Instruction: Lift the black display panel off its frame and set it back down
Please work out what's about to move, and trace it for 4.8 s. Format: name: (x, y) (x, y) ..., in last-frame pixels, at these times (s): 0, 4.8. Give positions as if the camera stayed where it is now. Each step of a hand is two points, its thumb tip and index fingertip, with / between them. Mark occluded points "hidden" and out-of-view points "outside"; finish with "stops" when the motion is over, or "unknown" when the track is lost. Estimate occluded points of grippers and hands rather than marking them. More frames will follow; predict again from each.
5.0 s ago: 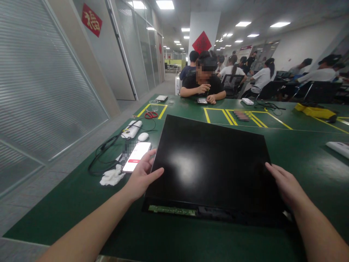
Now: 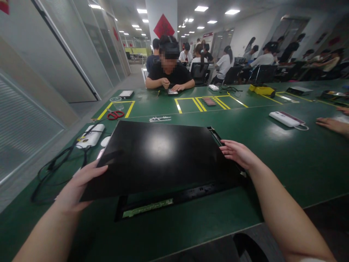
black display panel: (162, 156) (184, 158)
left hand: (112, 166)/(116, 154) (138, 170)/(139, 162)

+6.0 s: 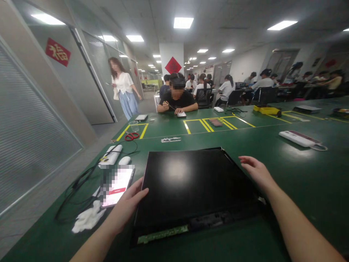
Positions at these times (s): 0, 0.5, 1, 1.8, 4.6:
black display panel: (192, 182) (194, 184) (194, 184) (191, 184) (191, 168)
left hand: (149, 187)/(152, 176) (150, 195)/(151, 185) (148, 192)/(146, 185) (145, 189)/(144, 172) (128, 176)/(137, 175)
right hand: (240, 162)/(238, 158) (236, 171)/(233, 168) (237, 171)/(233, 168) (240, 171)/(236, 169) (250, 166)/(240, 157)

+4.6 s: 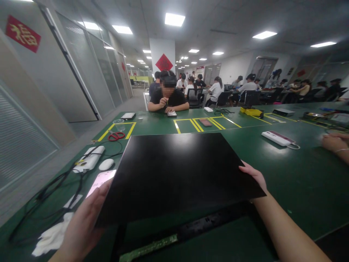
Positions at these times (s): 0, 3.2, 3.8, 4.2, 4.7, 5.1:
black display panel: (180, 170) (155, 187) (160, 183) (167, 184) (176, 185) (180, 186)
right hand: (238, 166)/(229, 157) (226, 173)/(217, 165) (225, 170)/(224, 162) (226, 169)/(226, 164) (229, 168)/(229, 166) (231, 168)/(230, 167)

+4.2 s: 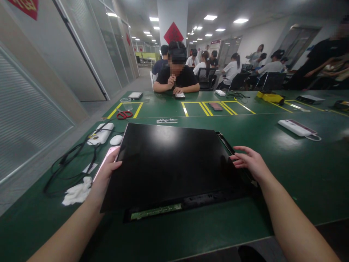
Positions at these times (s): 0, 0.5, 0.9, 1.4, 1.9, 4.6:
black display panel: (172, 162) (181, 164) (184, 165) (186, 166) stops
left hand: (126, 159)/(127, 148) (140, 162)/(137, 150) (146, 165)/(144, 153) (145, 166)/(143, 155) (145, 169)/(141, 160) unknown

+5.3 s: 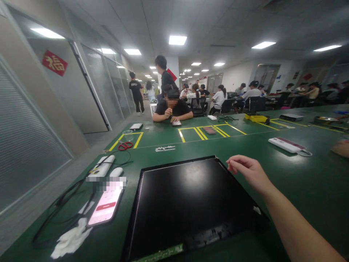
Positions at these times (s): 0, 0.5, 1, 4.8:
black display panel: (187, 197) (189, 198) (188, 195) (249, 158)
right hand: (228, 161)/(226, 164) (232, 176)/(230, 175) (233, 176)/(231, 175) (262, 167)/(267, 167)

